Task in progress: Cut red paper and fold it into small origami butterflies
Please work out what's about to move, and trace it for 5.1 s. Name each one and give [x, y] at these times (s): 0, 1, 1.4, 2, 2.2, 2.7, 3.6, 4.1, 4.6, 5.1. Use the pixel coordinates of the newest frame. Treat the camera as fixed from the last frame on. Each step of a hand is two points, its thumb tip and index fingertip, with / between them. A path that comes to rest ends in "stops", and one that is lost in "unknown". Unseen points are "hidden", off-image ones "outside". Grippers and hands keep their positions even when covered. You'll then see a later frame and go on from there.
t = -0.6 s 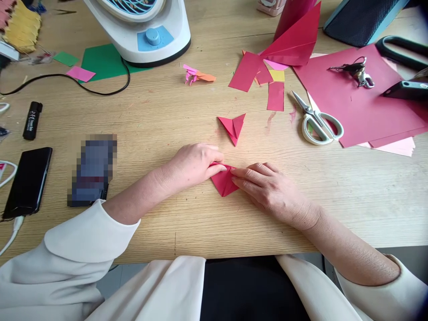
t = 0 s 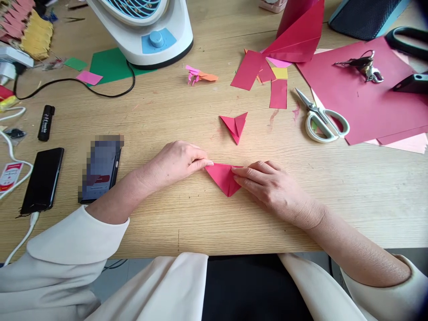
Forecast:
red folded origami paper: [225, 177] [226, 178] [227, 177] [233, 176] [234, 178] [239, 177] [238, 176] stops
left hand: [211, 162]/[202, 171] [210, 159]/[201, 171] [219, 168]/[215, 164] [228, 168]/[234, 167] [226, 172]/[238, 167] [225, 178]/[241, 175] [223, 179]/[243, 178] [223, 179]/[244, 178] [220, 180]/[237, 177] [223, 180]/[235, 174]
right hand: [246, 186]/[235, 183] [246, 186]/[235, 182] [247, 187]/[235, 180] [249, 184]/[239, 178] [250, 183]/[239, 176] [253, 180]/[238, 173] [255, 190]/[239, 187] [253, 196]/[234, 187] stops

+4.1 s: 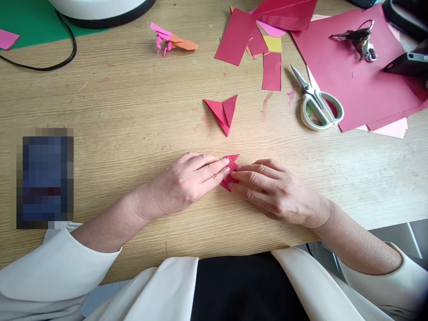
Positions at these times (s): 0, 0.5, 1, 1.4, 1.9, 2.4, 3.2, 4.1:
left hand: [213, 180]/[237, 177] [210, 181]/[229, 175] [213, 180]/[227, 172] [214, 181]/[229, 169] [207, 178]/[227, 170] [210, 178]/[224, 175] [210, 175]/[220, 170] [201, 191]/[215, 177]
right hand: [248, 196]/[226, 187] [246, 196]/[225, 187] [246, 195]/[223, 185] [244, 196]/[222, 185] [244, 196]/[223, 187] [243, 167]/[226, 164] [237, 172]/[220, 166] [235, 173]/[222, 168]

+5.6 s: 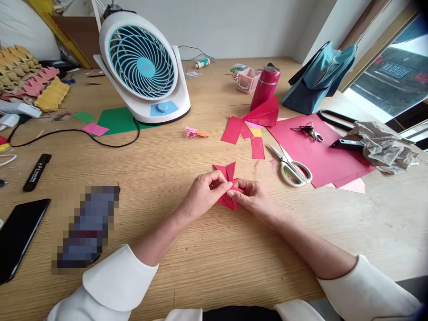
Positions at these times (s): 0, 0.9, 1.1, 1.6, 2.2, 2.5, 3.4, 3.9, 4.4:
red folded origami paper: [229, 194] [230, 183] [230, 183] [228, 190] [233, 197] [232, 193] [233, 187] stops
left hand: [233, 183]/[224, 192] [230, 175]/[221, 187] [230, 176]/[225, 185] [236, 184]/[233, 187] [240, 194]/[239, 193] [240, 190]/[239, 187] [241, 194]/[240, 183] [242, 197]/[240, 190] [244, 196]/[240, 192]
right hand: [226, 192]/[231, 198] [228, 194]/[237, 205] [228, 195]/[236, 204] [237, 186]/[240, 195] [242, 190]/[237, 183] [250, 182]/[243, 180] [240, 188]/[243, 171] stops

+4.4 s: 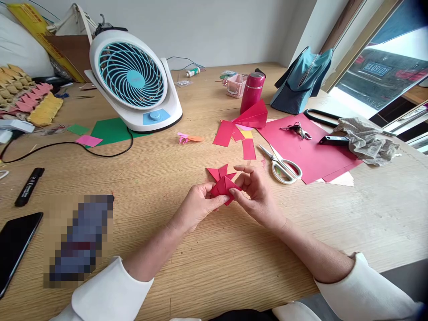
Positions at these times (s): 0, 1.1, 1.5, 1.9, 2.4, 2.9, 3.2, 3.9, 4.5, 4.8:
red folded origami paper: [225, 188] [228, 194] [228, 197] [230, 198] [233, 196] [229, 193] [227, 187] [224, 189] [224, 202] [223, 224]
left hand: [235, 196]/[232, 193] [230, 197]/[226, 200] [228, 196]/[224, 201] [223, 195]/[223, 205] [222, 192]/[221, 202] [232, 197]/[231, 193] [226, 188]/[223, 191] [219, 179]/[221, 188] [220, 199]/[217, 198] [216, 222]/[222, 223]
right hand: [230, 189]/[234, 171] [228, 191]/[233, 193] [228, 191]/[231, 194] [229, 192]/[233, 197] [233, 187]/[239, 193] [235, 184]/[239, 190] [238, 178]/[236, 184] [231, 190]/[232, 192] [231, 203]/[233, 203] [235, 218]/[234, 223]

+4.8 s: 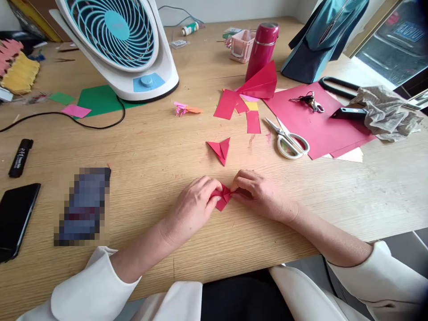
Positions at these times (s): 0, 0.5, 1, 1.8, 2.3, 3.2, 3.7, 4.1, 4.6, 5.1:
red folded origami paper: [223, 196] [227, 193] [225, 198] [227, 204] [229, 205] [231, 202] [232, 201] [232, 201] [227, 201] [228, 202]
left hand: [216, 195]/[222, 195] [224, 198]/[230, 197] [222, 202]/[230, 202] [222, 211]/[233, 208] [226, 201]/[228, 206] [226, 200]/[227, 204] [227, 199]/[227, 203] [226, 199]/[227, 203] [222, 207]/[231, 204] [220, 217]/[232, 203]
right hand: [235, 191]/[235, 195] [233, 192]/[234, 196] [237, 201]/[234, 203] [241, 210]/[237, 210] [239, 202]/[238, 206] [238, 200]/[240, 203] [246, 213]/[233, 205] [245, 212]/[233, 205] [244, 213]/[231, 206] [251, 211]/[240, 200]

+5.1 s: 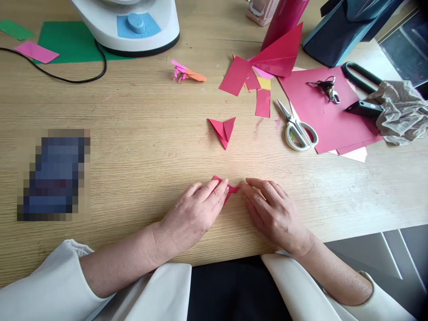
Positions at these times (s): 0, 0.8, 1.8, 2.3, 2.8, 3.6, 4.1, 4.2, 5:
red folded origami paper: [227, 189] [218, 201] [233, 144] [233, 147] [232, 149] [235, 141] [236, 146] [236, 147] [235, 149]
left hand: [217, 204]/[230, 190] [225, 191]/[224, 191] [241, 136]/[233, 141] [238, 131]/[229, 144] [238, 132]/[230, 145] [239, 114]/[244, 129] [241, 135]/[239, 135] [242, 136]/[238, 136] [243, 140]/[234, 142]
right hand: [250, 200]/[239, 188] [260, 187]/[249, 180] [231, 139]/[233, 147] [230, 142]/[232, 150] [229, 141]/[231, 150] [237, 136]/[239, 150] [241, 135]/[236, 146] [240, 135]/[236, 146] [239, 140]/[233, 145]

